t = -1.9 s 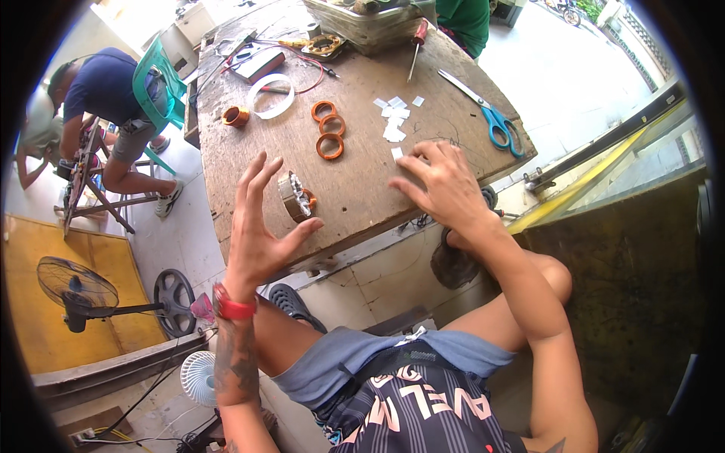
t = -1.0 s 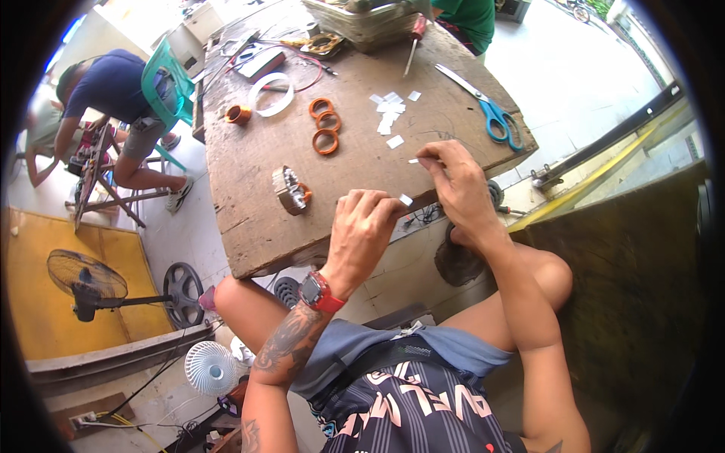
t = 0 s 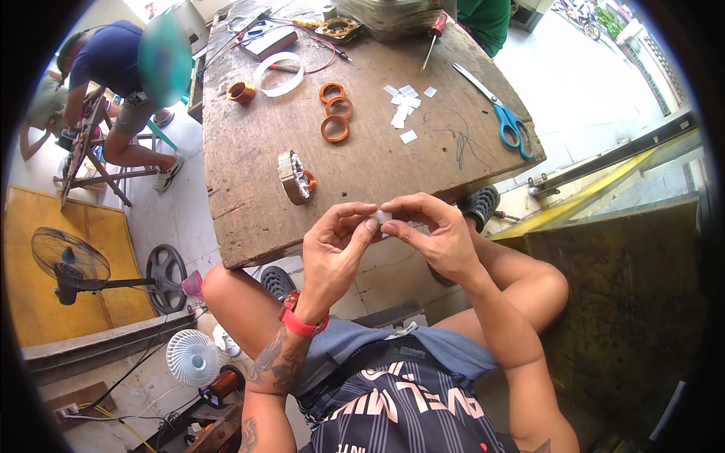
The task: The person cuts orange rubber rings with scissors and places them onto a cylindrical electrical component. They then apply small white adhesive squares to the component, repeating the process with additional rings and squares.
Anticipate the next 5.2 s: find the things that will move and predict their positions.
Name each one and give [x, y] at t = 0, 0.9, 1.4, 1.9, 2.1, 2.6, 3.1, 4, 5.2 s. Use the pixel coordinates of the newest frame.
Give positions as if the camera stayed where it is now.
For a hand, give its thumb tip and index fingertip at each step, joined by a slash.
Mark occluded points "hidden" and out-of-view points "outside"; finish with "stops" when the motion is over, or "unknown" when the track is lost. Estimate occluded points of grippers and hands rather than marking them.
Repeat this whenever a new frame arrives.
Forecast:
small white paper square: [383, 217] [379, 224] [374, 223] [334, 224] hidden hidden hidden [387, 159] [387, 159]
small white paper square: [379, 217] [377, 225] [371, 224] [299, 238] hidden hidden hidden [384, 152] [384, 152]
left hand: [372, 223]/[372, 206] [372, 235]/[368, 219] [364, 234]/[359, 221] [296, 252]/[284, 234] [296, 216]/[273, 196] [302, 216]/[282, 202] [288, 219]/[286, 196] [288, 223]/[290, 200] [292, 219]/[286, 201]
right hand: [387, 228]/[385, 207] [384, 230]/[385, 215] [378, 227]/[377, 215] [347, 234]/[345, 217] [336, 171]/[331, 163] [307, 191]/[310, 183] [374, 165]/[373, 147] [329, 210]/[322, 193] [317, 206]/[315, 194]

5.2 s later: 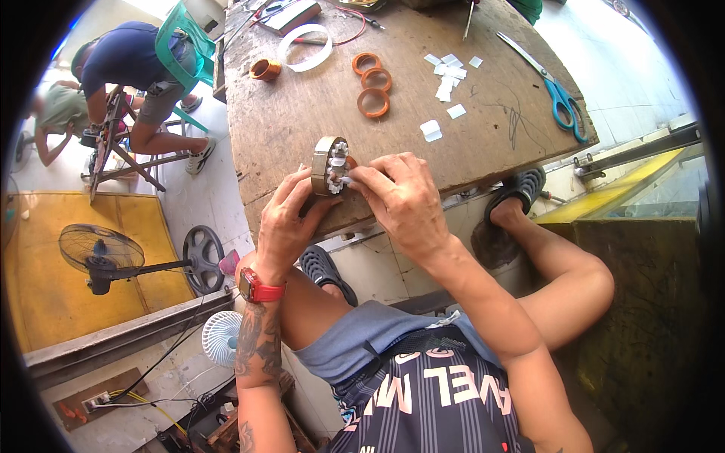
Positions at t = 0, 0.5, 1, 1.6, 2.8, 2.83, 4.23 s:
left hand: [330, 201]/[322, 182] [332, 201]/[323, 179] [330, 199]/[324, 176] [338, 258]/[332, 243] [300, 159]/[294, 145] [297, 158]/[291, 146] [326, 160]/[318, 133]
right hand: [357, 189]/[353, 175] [361, 192]/[353, 174] [362, 191]/[349, 172] [357, 266]/[345, 244] [348, 160]/[353, 153] [348, 160]/[353, 153] [356, 166]/[355, 149]

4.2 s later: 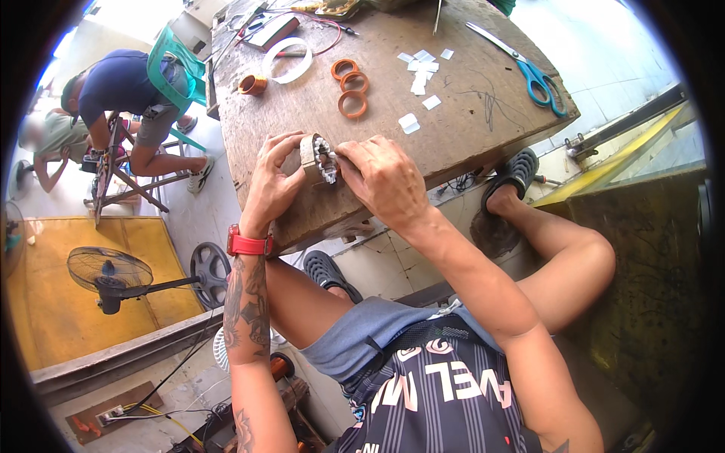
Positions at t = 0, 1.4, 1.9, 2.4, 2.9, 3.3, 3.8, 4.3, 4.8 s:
small white paper square: [411, 127] [411, 127] [411, 127] [404, 125] [431, 150] [426, 155] [374, 236] [368, 242] [339, 247]
small white paper square: [408, 120] [408, 120] [408, 120] [408, 120] [408, 120] [408, 120] [408, 120] [408, 127] [347, 248]
left hand: [316, 164]/[306, 140] [337, 163]/[298, 117] [341, 154]/[301, 116] [331, 187]/[313, 129] [303, 185]/[304, 171] [302, 196]/[301, 179] [370, 245]/[365, 228] [362, 249]/[358, 237] [328, 252]/[314, 238]
right hand: [343, 165]/[340, 150] [324, 200]/[347, 158] [343, 200]/[362, 156] [414, 122]/[417, 114] [439, 154]/[443, 147] [435, 159]/[438, 151] [396, 216]/[386, 200] [407, 144]/[404, 131] [373, 241]/[369, 201]

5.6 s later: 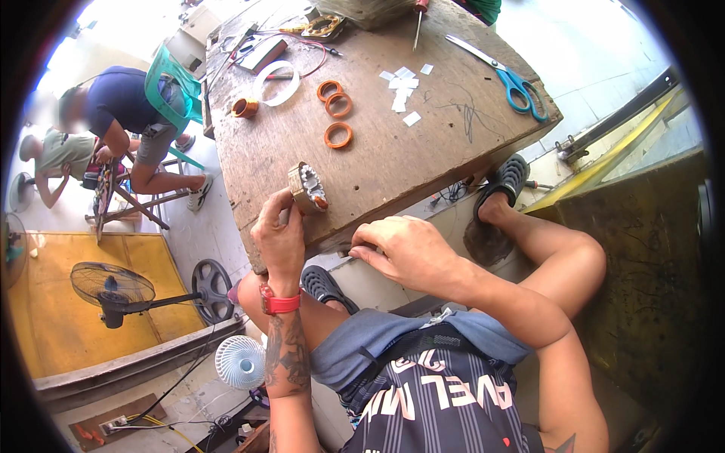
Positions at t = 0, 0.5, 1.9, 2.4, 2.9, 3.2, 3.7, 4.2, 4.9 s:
metal motor stator with white slot liners: [307, 188] [294, 207] [294, 207] [294, 207] [294, 207] [294, 207] [294, 207] [306, 188] [307, 186]
orange copper wire coil: [338, 105] [338, 105] [340, 151] [338, 173] [340, 180] [335, 178] [329, 181] [340, 180] [331, 186]
orange copper wire coil: [338, 135] [338, 135] [343, 119] [352, 144] stops
left hand: [294, 203]/[291, 190] [343, 252]/[338, 237] [329, 165]/[329, 150] [328, 175]/[331, 159] [328, 177]/[332, 160] [323, 177]/[324, 159] [312, 181]/[308, 165] [295, 210]/[297, 194] [295, 208]/[296, 201]
right hand: [356, 254]/[363, 245] [358, 250]/[369, 238] [345, 163]/[348, 145] [340, 195]/[336, 182] [345, 197]/[336, 189] [342, 195]/[332, 188] [342, 197]/[331, 185] [350, 198]/[339, 185] [346, 202]/[337, 190]

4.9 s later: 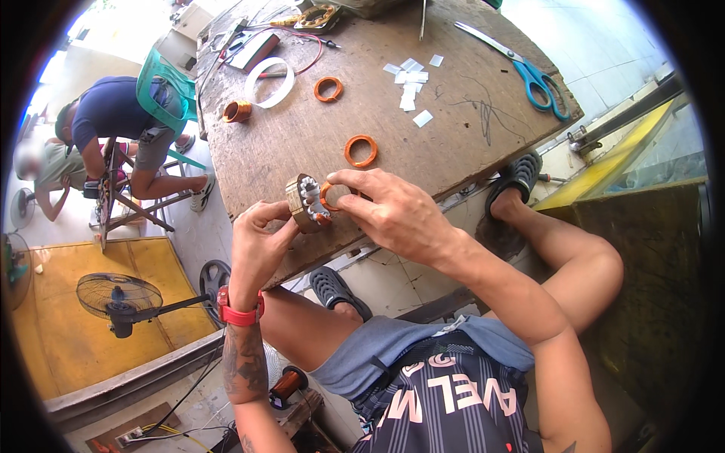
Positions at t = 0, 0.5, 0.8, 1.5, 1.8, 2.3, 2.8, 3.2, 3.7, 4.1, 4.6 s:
orange copper wire coil: [335, 195] [333, 201] [326, 205] [319, 208] [317, 209] [314, 211] [314, 212] hidden hidden hidden hidden
left hand: [298, 219]/[299, 211] [300, 221]/[300, 203] [301, 220]/[304, 203] [290, 227]/[301, 203] [295, 230]/[293, 212] [289, 233]/[288, 216] [294, 231]/[295, 219] [292, 230]/[293, 219] [290, 221]/[290, 205] [290, 224]/[290, 210] [303, 214]/[302, 197]
right hand: [352, 213]/[342, 200] [352, 214]/[341, 202] [348, 214]/[338, 203] [334, 220]/[329, 209] [330, 219]/[327, 208] [329, 223]/[324, 212] [333, 222]/[324, 211] [347, 227]/[328, 211] [326, 209]/[319, 194] stops

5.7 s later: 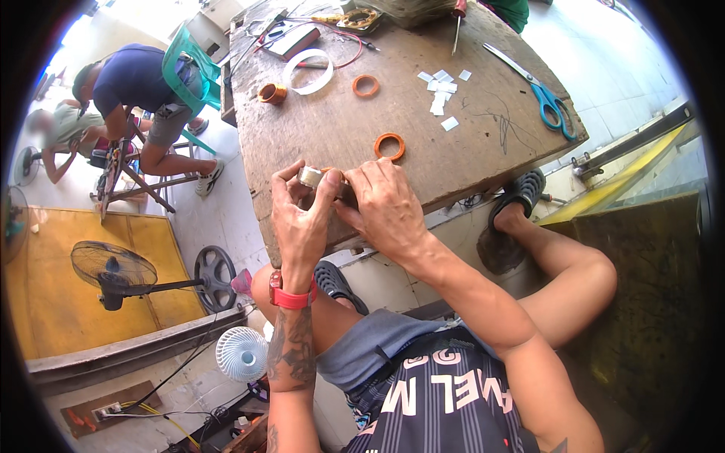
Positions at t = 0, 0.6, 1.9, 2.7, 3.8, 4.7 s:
small white paper square: [449, 123] [448, 127] [436, 207] [434, 229] [429, 241] [309, 199]
left hand: [333, 176]/[305, 165] [358, 198]/[328, 149] [435, 219]/[428, 200] [425, 238]/[419, 217] [421, 251]/[414, 232] [318, 209]/[296, 185]
right hand: [335, 209]/[348, 179] [442, 177]/[451, 129] [443, 202]/[437, 196] [447, 236]/[440, 215] [435, 242]/[435, 228] [369, 171]/[365, 157]

